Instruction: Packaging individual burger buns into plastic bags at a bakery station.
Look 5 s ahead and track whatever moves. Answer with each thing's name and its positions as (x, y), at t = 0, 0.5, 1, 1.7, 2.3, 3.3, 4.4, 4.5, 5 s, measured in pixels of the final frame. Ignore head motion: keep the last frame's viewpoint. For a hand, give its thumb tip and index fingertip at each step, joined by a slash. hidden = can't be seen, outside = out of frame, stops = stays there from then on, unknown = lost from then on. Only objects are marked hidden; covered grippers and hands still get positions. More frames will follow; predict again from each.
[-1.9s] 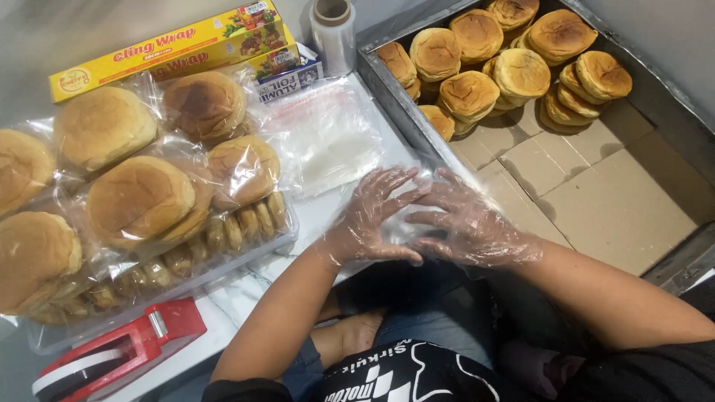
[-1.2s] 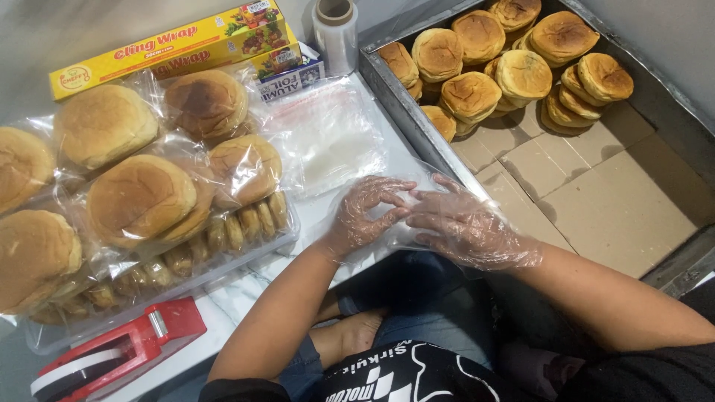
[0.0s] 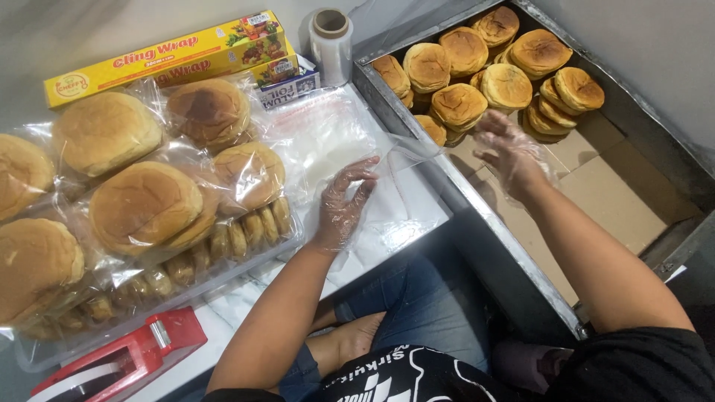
golden burger bun: (459, 103) (459, 103) (457, 101) (494, 133) (500, 152) (425, 195) (415, 196) stops
clear plastic bag: (400, 190) (390, 190) (394, 190) (400, 193) (405, 191) (418, 199) stops
left hand: (377, 180)/(378, 178) (368, 177)/(369, 176) (369, 177)/(369, 175) (376, 183)/(379, 180) (381, 178)/(384, 174) (410, 206)/(407, 201) (409, 203)/(399, 165) stops
right hand: (480, 138)/(487, 113) (473, 116)/(474, 103) (463, 104)/(464, 95) (509, 139)/(522, 147) (497, 177)/(525, 117) (440, 203)/(422, 185) (424, 221)/(437, 189) (423, 217)/(438, 185) (431, 206)/(435, 175)

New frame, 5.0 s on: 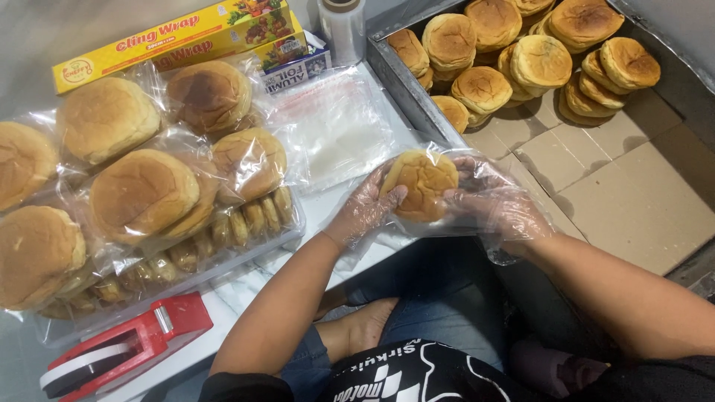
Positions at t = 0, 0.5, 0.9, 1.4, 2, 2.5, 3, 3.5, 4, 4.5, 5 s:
golden burger bun: (420, 185) (412, 186) (373, 155) (402, 175) (414, 196) (408, 193) (404, 193) (400, 196) (396, 204) (393, 211) (424, 173)
clear plastic bag: (427, 192) (422, 193) (385, 150) (414, 175) (416, 185) (410, 186) (409, 189) (405, 191) (398, 207) (395, 213) (420, 179)
left hand: (409, 193)/(405, 153) (415, 187)/(410, 168) (378, 155)/(363, 142) (403, 179)/(398, 157) (394, 164)/(396, 166) (374, 161)/(377, 162) (376, 163)/(373, 172) (365, 164)/(351, 153) (363, 178)/(356, 157) (374, 188)/(376, 169) (365, 165)/(351, 130)
right hand: (437, 196)/(444, 161) (483, 158)/(494, 126) (459, 191)/(469, 137) (440, 172)/(427, 152) (433, 165)/(418, 159) (447, 171)/(442, 166) (455, 177)/(454, 168) (455, 183)/(459, 149) (463, 204)/(444, 202) (428, 225)/(406, 205) (437, 185)/(444, 154)

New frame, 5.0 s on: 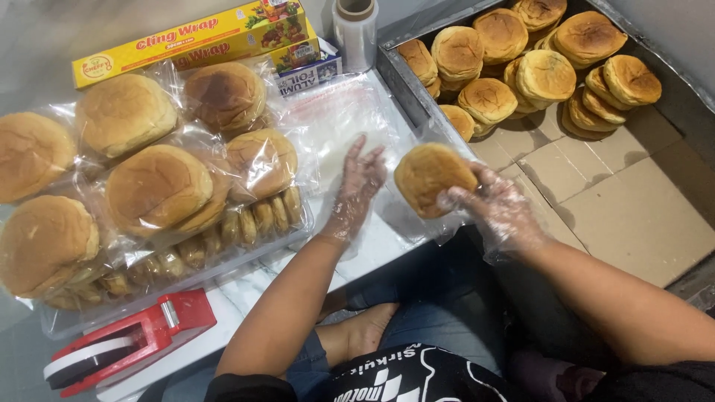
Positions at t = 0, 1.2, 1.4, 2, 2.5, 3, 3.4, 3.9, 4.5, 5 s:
golden burger bun: (435, 180) (418, 204) (419, 204) (399, 179) (398, 193) (293, 204) (155, 162) outside (6, 152) (6, 152)
clear plastic bag: (431, 185) (421, 207) (423, 207) (401, 184) (403, 201) (296, 207) (159, 163) outside (7, 154) (7, 154)
left hand: (379, 170)/(364, 135) (434, 201)/(422, 180) (428, 202)/(419, 178) (406, 166)/(392, 152) (377, 188)/(387, 173) (277, 258)/(275, 214) (135, 235)/(157, 194) outside (33, 193)/outside (74, 176)/(8, 124)
right hand: (448, 192)/(455, 162) (465, 178)/(461, 152) (472, 177)/(475, 163) (441, 277)/(419, 224) (450, 276)/(453, 256) (443, 278)/(420, 245) (443, 280)/(417, 249) stops

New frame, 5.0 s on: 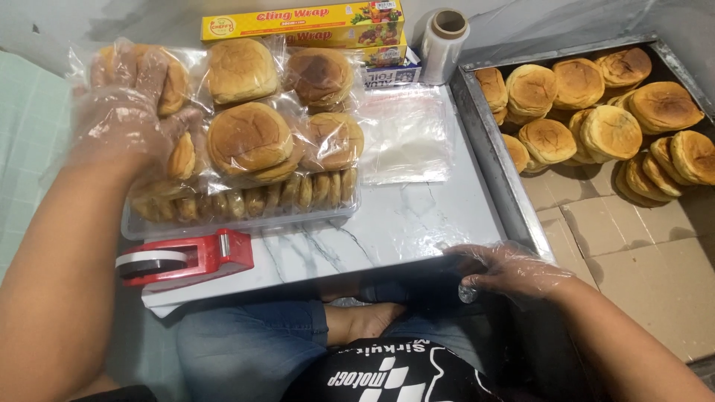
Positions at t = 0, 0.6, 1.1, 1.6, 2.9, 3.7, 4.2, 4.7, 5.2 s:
left hand: (192, 106)/(156, 52) (182, 89)/(150, 36) (341, 159)/(298, 92) (440, 174)/(432, 150) (397, 172)/(412, 145) (392, 175)/(414, 147) (394, 172)/(412, 148) (389, 171)/(404, 151) (397, 165)/(416, 148)

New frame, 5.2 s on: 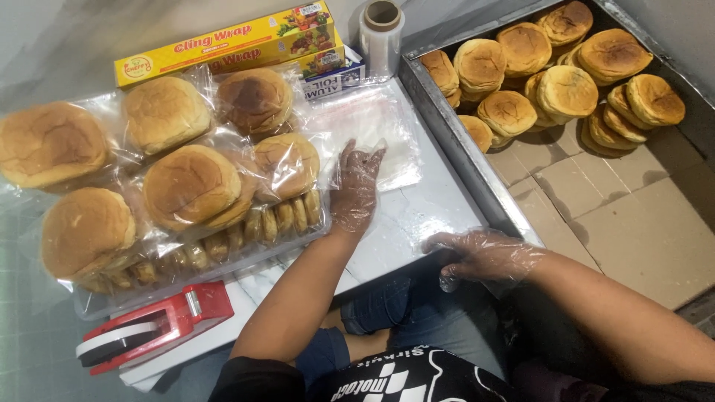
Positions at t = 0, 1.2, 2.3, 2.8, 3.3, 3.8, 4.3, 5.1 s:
clear plastic bag: (369, 143) (436, 216) (429, 258) (408, 290) (428, 228) (438, 226) (445, 237) (455, 242)
left hand: (362, 170)/(376, 149) (418, 194)/(416, 187) (412, 197)/(411, 201) (432, 218)/(435, 222) (388, 173)/(413, 167) (384, 172)/(417, 164) (403, 187)/(422, 174) (429, 210)/(440, 196)
right hand: (443, 275)/(423, 250) (457, 209)/(456, 183) (466, 224)/(474, 236) (444, 288)/(418, 272) (456, 239)/(451, 217) (443, 263)/(422, 236) (482, 266)/(424, 254) (423, 280)/(404, 235)

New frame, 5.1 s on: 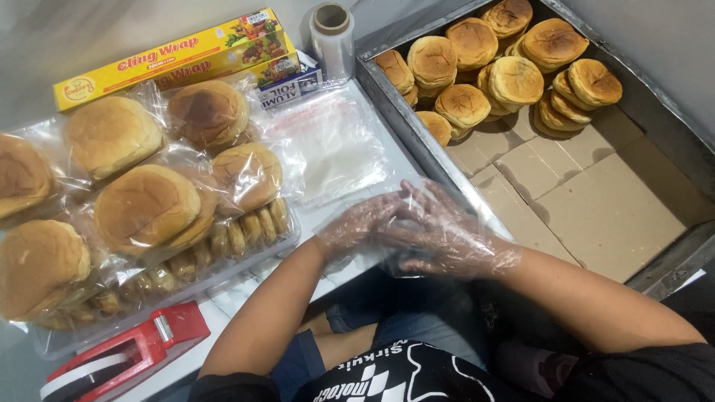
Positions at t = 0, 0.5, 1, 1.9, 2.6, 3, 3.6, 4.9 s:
golden burger bun: (594, 82) (594, 82) (594, 82) (594, 82) (597, 77) (607, 86) (540, 97) (400, 222)
clear plastic bag: (419, 232) (415, 229) (406, 227) (384, 197) (384, 198) (389, 196) (386, 195) (393, 218)
left hand: (394, 204)/(406, 190) (423, 248)/(429, 211) (412, 224)/(406, 219) (372, 190)/(368, 187) (364, 188)/(366, 186) (365, 187)/(366, 185) (372, 186)/(367, 182) (407, 220)/(400, 209)
right hand: (396, 273)/(374, 231) (401, 241)/(401, 229) (411, 252)/(394, 232) (642, 96)/(651, 85) (609, 83)/(605, 82) (613, 79)/(623, 93) (558, 118)/(574, 98) (407, 212)/(402, 188)

